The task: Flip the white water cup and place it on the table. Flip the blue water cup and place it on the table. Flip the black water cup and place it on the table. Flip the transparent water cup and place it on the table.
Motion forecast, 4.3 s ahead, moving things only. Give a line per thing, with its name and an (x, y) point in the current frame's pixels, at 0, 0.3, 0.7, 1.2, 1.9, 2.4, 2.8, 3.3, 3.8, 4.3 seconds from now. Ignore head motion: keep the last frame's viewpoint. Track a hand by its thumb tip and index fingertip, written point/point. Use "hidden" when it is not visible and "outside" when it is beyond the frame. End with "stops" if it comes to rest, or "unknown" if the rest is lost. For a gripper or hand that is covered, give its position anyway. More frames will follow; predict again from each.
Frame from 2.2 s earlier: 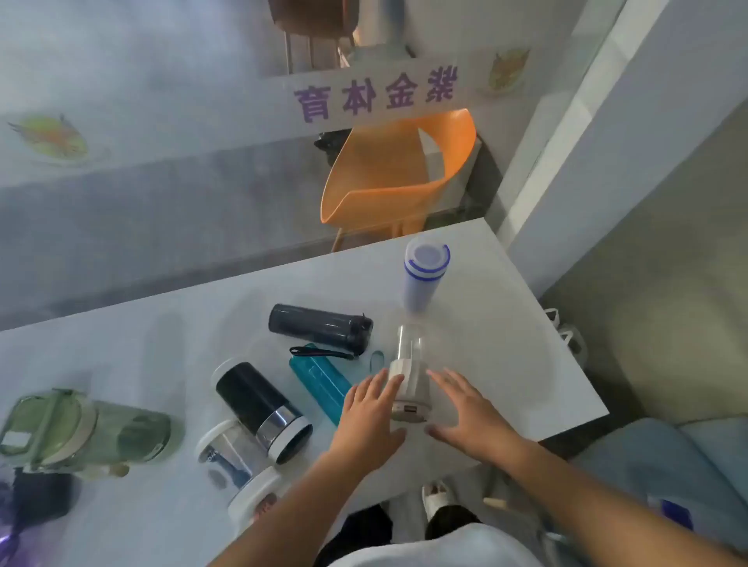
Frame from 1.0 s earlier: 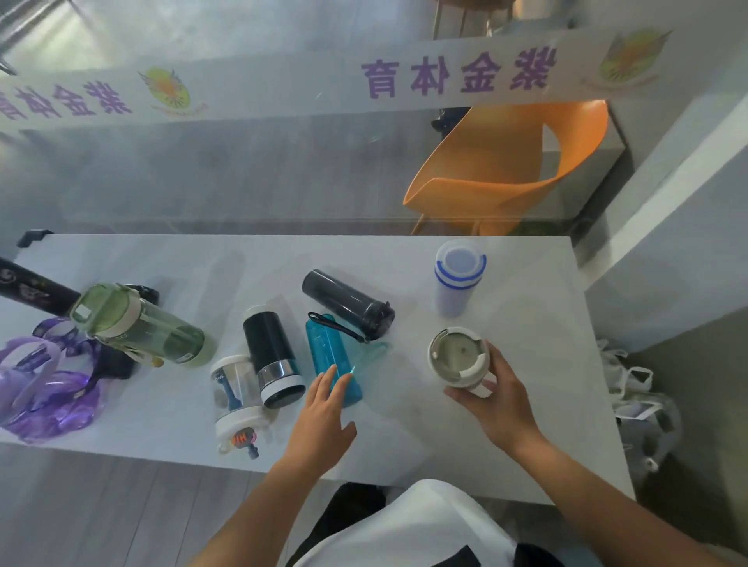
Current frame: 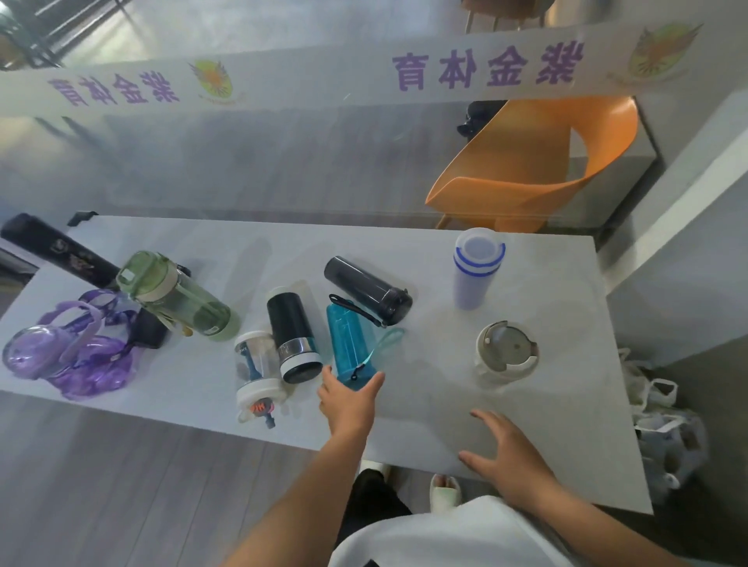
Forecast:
teal blue water bottle: (349, 343) (350, 341) (337, 354) (353, 351) (345, 351) stops
black bottle with wrist strap: (368, 289) (368, 289) (368, 289) (368, 289) (368, 289) (362, 288) (378, 262) (391, 285) (398, 283) (398, 283)
left hand: (381, 370)/(330, 365) (376, 370)/(336, 367) (356, 362)/(315, 330) (365, 365)/(340, 322) (306, 373)/(295, 336) (307, 379)/(306, 332) (301, 378)/(315, 332) (297, 382)/(312, 335) (255, 392)/(238, 362) (250, 417)/(214, 407)
right hand: (459, 452)/(471, 410) (456, 455)/(459, 409) (440, 454)/(428, 410) (464, 487)/(445, 442) (387, 311)/(414, 289) (367, 317)/(383, 283) (368, 268)/(374, 224) (380, 292)/(381, 244) (255, 329)/(259, 287) (297, 440)/(299, 399)

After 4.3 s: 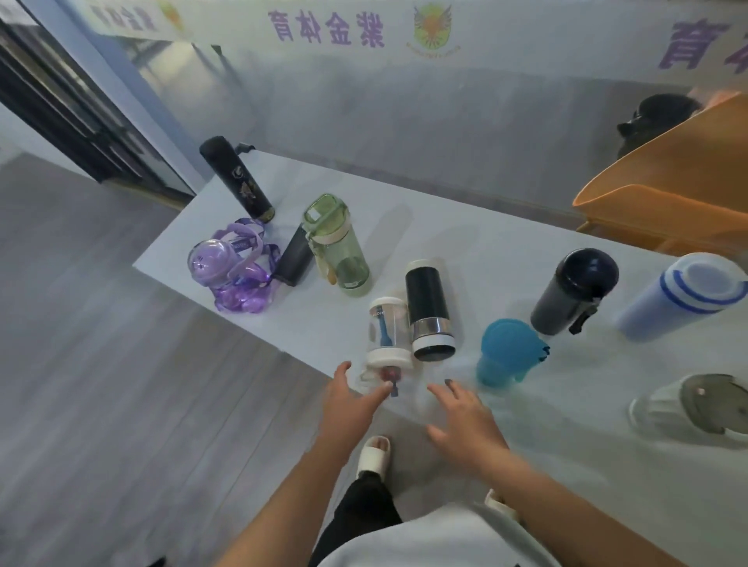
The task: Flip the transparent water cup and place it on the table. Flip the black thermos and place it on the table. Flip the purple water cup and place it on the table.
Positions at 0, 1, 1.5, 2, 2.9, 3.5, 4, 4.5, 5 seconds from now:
small transparent cup with white lid: (389, 338) (371, 326) (364, 325) (361, 306) stops
black thermos with silver band: (429, 310) (429, 310) (429, 310) (436, 303) (457, 266) (459, 273) stops
left hand: (391, 384)/(351, 360) (353, 343)/(365, 304) (365, 339)/(375, 313) (419, 333)/(471, 308) (476, 285)/(454, 245) (462, 289)/(422, 242) (267, 344)/(240, 306) (174, 336)/(157, 297) (208, 282)/(205, 234)
right hand: (427, 420)/(432, 380) (415, 409)/(435, 377) (423, 419)/(438, 381) (467, 437)/(484, 405) (502, 455)/(510, 434) (467, 420)/(478, 390) (334, 393)/(340, 365) (237, 335)/(258, 310) (267, 222)/(302, 208)

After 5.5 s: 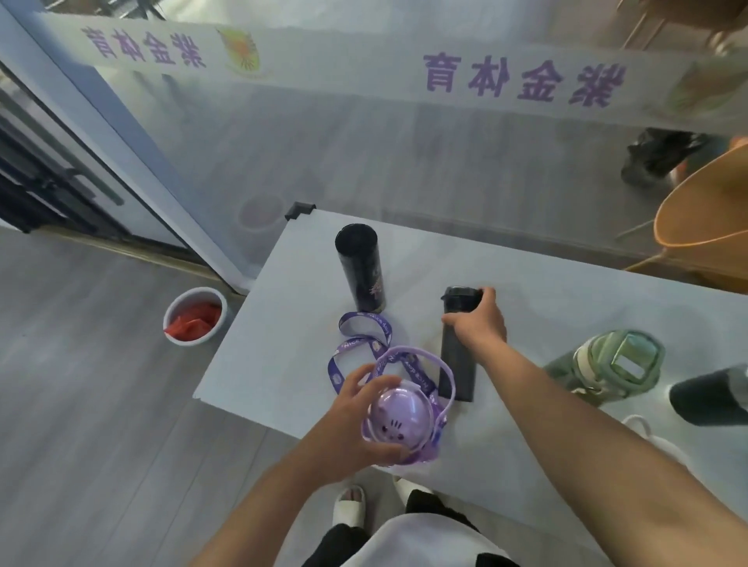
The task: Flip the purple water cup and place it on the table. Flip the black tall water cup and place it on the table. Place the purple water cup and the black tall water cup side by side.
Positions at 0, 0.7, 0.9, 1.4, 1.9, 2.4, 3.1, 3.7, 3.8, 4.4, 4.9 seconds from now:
dark gray bottle with black lid: (459, 345) (472, 359) (470, 363) (462, 365) (467, 360) stops
tall black flask with emblem: (361, 268) (361, 268) (361, 268) (361, 268) (361, 268) (362, 257) (301, 177) (293, 179) stops
left hand: (412, 458)/(404, 384) (390, 466)/(405, 394) (383, 468)/(401, 398) (370, 441)/(387, 368) (318, 326)/(304, 278) (366, 290)/(359, 263) (304, 206)/(297, 185) (303, 207)/(295, 188) (303, 211)/(291, 188) (338, 351)/(357, 332) (364, 416)/(388, 360)
right hand: (445, 317)/(475, 295) (443, 367)/(497, 331) (443, 363)/(495, 327) (427, 364)/(486, 326) (318, 329)/(364, 287) (333, 253)/(356, 222) (315, 281)/(347, 257) (323, 299)/(345, 277) (322, 296)/(345, 273) (357, 350)/(385, 330) (394, 419)/(429, 409)

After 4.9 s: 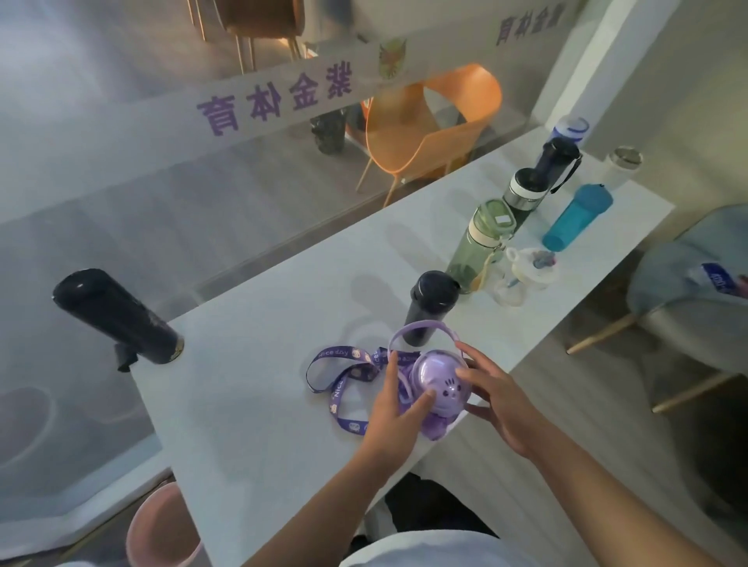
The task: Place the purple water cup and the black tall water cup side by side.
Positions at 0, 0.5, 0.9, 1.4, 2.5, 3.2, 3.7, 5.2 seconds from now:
purple bottle with lanyard: (436, 387) (361, 405) (260, 413) (226, 402) (186, 356) (175, 332) (175, 329) (172, 334)
tall black flask with emblem: (118, 316) (118, 316) (118, 316) (118, 316) (288, 279) (224, 274) (222, 273) (235, 279)
left hand: (438, 390)/(399, 348) (358, 419)/(331, 381) (246, 423)/(187, 399) (225, 398)/(134, 397) (207, 360)/(137, 336) (192, 340)/(123, 309) (189, 337)/(120, 305) (331, 370)/(284, 335)
right hand: (452, 369)/(452, 344) (367, 401)/(372, 367) (254, 401)/(267, 363) (179, 330)/(203, 284) (276, 294)/(280, 256) (209, 285)/(214, 252) (203, 283)/(212, 249) (367, 358)/(377, 319)

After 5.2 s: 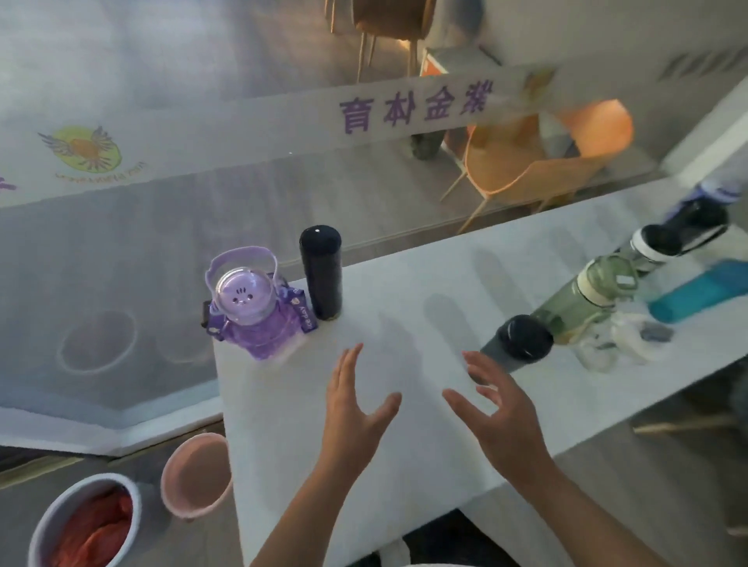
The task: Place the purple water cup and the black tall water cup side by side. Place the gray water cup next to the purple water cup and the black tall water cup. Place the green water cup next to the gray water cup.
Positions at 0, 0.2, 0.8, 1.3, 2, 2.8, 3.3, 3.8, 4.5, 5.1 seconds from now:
dark gray bottle with black lid: (512, 347) (512, 347) (486, 317) (388, 263) (374, 262) stops
green translucent bottle: (586, 298) (586, 298) (586, 298) (586, 298) (586, 298) (586, 298) (586, 298) (556, 284) (442, 230) (442, 235)
left hand: (399, 392)/(362, 343) (479, 414)/(450, 356) (474, 372)/(465, 323) (405, 411)/(372, 376) (395, 438)/(371, 395) (433, 407)/(404, 365) (565, 341)/(546, 299) (543, 339)/(529, 289) (446, 406)/(410, 369) (442, 417)/(416, 378)
right hand: (444, 394)/(461, 355) (529, 401)/(554, 376) (486, 341)/(495, 300) (386, 271)/(394, 240) (369, 270)/(382, 239) (462, 327)/(468, 294) (597, 331)/(629, 300) (560, 299)/(578, 262) (440, 236)/(457, 204) (439, 241)/(458, 209)

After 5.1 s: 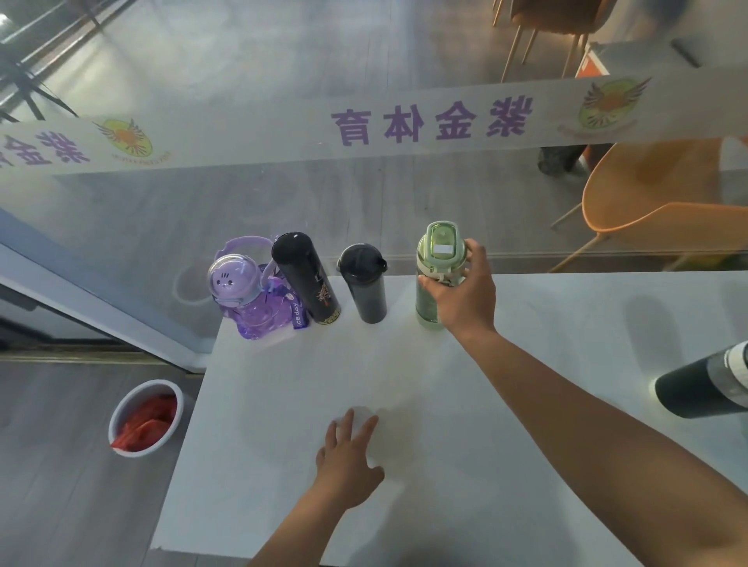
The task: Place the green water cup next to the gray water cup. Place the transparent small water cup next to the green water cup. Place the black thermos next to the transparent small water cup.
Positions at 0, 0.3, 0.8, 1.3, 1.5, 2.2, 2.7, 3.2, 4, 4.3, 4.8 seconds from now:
small transparent cup with white lid: (665, 492) (665, 492) (665, 492) (665, 492) (665, 492) (572, 367) (503, 291) (502, 292) (519, 297) stops
left hand: (377, 466)/(373, 413) (376, 466)/(373, 414) (385, 458)/(379, 403) (530, 502)/(527, 431) (597, 548)/(584, 463) (580, 453)/(543, 391) (478, 488)/(453, 428) (473, 490)/(455, 435) (496, 479)/(474, 423) (538, 459)/(516, 398) (575, 454)/(561, 390)
right hand: (418, 278)/(454, 248) (413, 279)/(449, 249) (433, 295)/(480, 255) (673, 503)/(724, 463) (666, 559)/(745, 502) (576, 399)/(596, 341) (505, 309)/(520, 270) (501, 313)/(516, 275) (521, 329)/(557, 287) (689, 405)/(722, 361) (728, 398)/outside

